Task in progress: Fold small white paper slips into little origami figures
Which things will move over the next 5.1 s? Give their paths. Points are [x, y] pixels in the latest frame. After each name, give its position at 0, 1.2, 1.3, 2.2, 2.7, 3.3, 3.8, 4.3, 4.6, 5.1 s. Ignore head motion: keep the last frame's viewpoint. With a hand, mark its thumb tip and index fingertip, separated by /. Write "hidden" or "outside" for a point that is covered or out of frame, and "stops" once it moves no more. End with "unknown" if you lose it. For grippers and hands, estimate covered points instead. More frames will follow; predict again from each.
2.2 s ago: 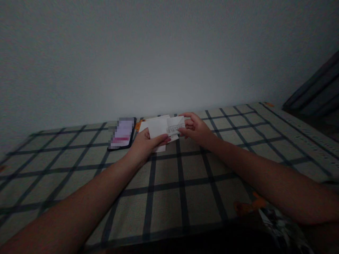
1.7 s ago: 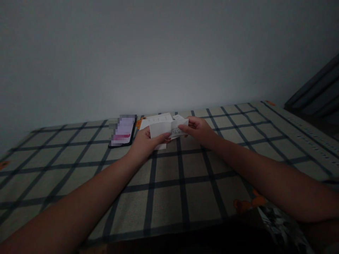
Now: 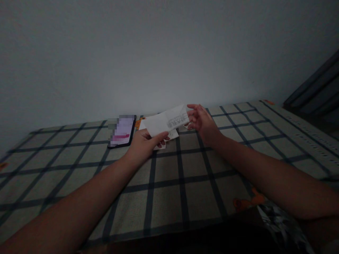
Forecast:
white printed paper slip: [167, 121] [166, 116] [166, 115] [167, 122] [167, 129] [167, 136] [165, 139] [170, 137] [173, 137] [172, 139]
left hand: [168, 134]/[167, 139] [163, 126]/[169, 133] [160, 124]/[169, 132] [166, 132]/[164, 130] [167, 140]/[168, 134] [169, 144]/[172, 138] [159, 128]/[168, 131] [166, 134]/[167, 128] [167, 137]/[168, 129] [169, 134]/[169, 133]
right hand: [197, 106]/[187, 107] [185, 115]/[183, 125] [186, 114]/[183, 125] [179, 131]/[177, 129] [178, 135]/[176, 133] [177, 140]/[175, 137] [178, 140]/[177, 138] [176, 133]/[177, 132] [176, 130]/[176, 128] [175, 133]/[175, 130]

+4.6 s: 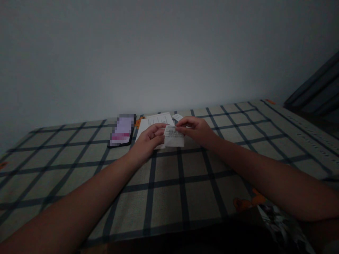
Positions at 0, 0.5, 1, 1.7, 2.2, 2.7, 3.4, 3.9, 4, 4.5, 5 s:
left hand: [167, 137]/[168, 129] [170, 134]/[169, 133] [171, 139]/[170, 139] [169, 139]/[171, 137] [169, 140]/[169, 133] [168, 138]/[169, 135] [169, 138]/[170, 138] [167, 137]/[167, 136] [167, 137]/[167, 135] [163, 132]/[164, 131] [166, 133]/[165, 133]
right hand: [176, 130]/[176, 128] [175, 132]/[175, 129] [175, 137]/[174, 137] [174, 136]/[175, 128] [174, 136]/[174, 135] [174, 137]/[175, 136] [175, 138]/[174, 137] [173, 138]/[170, 130] [173, 139]/[173, 136] [172, 138]/[173, 136] [174, 135]/[175, 133]

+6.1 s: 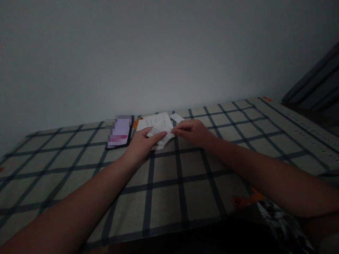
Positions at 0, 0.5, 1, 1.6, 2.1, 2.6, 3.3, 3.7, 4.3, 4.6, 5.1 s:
white printed paper slip: [162, 136] [161, 134] [161, 135] [165, 134] [166, 137] [167, 131] [168, 129] [169, 139] [171, 142] [171, 142] [171, 144]
left hand: [167, 133]/[166, 130] [164, 131]/[165, 126] [165, 132]/[166, 129] [166, 133]/[167, 132] [169, 136]/[168, 141] [163, 129]/[164, 131] [161, 129]/[164, 133] [168, 138]/[164, 145] [169, 138]/[169, 142] [166, 136]/[168, 138] [167, 142]/[169, 142]
right hand: [172, 133]/[172, 134] [174, 133]/[173, 132] [174, 129]/[172, 129] [174, 131]/[174, 132] [171, 136]/[176, 137] [173, 130]/[175, 135] [174, 128]/[177, 133] [172, 136]/[178, 139] [172, 134]/[176, 138] [171, 136]/[175, 137] [172, 137]/[173, 137]

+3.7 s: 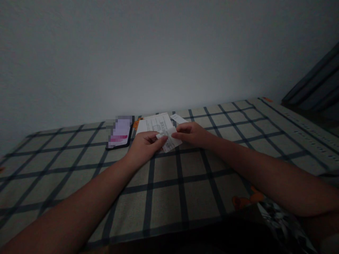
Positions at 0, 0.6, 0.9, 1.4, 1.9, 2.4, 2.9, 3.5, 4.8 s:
white printed paper slip: [169, 139] [171, 142] [171, 142] [171, 144] [171, 143] [170, 137] [171, 132] [167, 133] [166, 133]
left hand: [168, 138]/[165, 145] [169, 138]/[169, 142] [166, 136]/[168, 138] [168, 142]/[169, 142] [166, 138]/[169, 138] [168, 137]/[169, 141] [165, 133]/[167, 135] [163, 132]/[165, 129] [167, 136]/[169, 129]
right hand: [172, 136]/[178, 139] [172, 134]/[177, 138] [171, 136]/[176, 138] [172, 137]/[173, 137] [172, 135]/[179, 136] [174, 129]/[177, 130] [177, 125]/[176, 124] [175, 131]/[174, 127] [173, 141]/[170, 134]

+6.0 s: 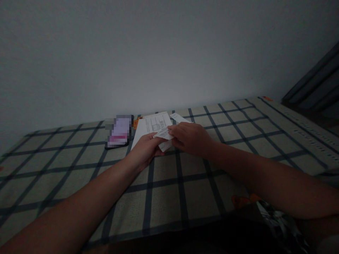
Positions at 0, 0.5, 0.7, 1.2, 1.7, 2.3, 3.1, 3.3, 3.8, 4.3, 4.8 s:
left hand: [170, 138]/[171, 135] [171, 138]/[173, 141] [171, 138]/[173, 138] [161, 135]/[165, 126] [164, 139]/[168, 133] unknown
right hand: [171, 140]/[171, 137] [171, 139]/[164, 131] [171, 138]/[165, 129] [173, 138]/[165, 127] [173, 144]/[164, 134] [171, 143]/[163, 131] [170, 141]/[164, 131] [170, 138]/[164, 131] [172, 141]/[161, 130] [172, 142]/[161, 133] [168, 144]/[166, 137]

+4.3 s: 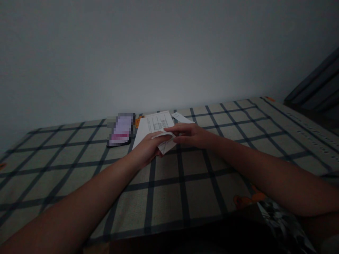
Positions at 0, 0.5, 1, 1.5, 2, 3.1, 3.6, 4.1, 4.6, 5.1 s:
left hand: [171, 136]/[174, 135] [175, 139]/[175, 145] [172, 138]/[174, 140] [172, 137]/[174, 138] [171, 134]/[173, 135] [172, 139]/[174, 137] [174, 140]/[176, 139] [171, 137]/[173, 137] [171, 134]/[170, 130] [171, 136]/[172, 137]
right hand: [174, 141]/[163, 132] [170, 143]/[168, 136] [171, 139]/[167, 135] [171, 135]/[166, 132] [170, 137]/[168, 132] [172, 135]/[170, 130] [172, 133]/[171, 130] [171, 137]/[170, 132] [173, 133]/[169, 129] [177, 136]/[171, 133]

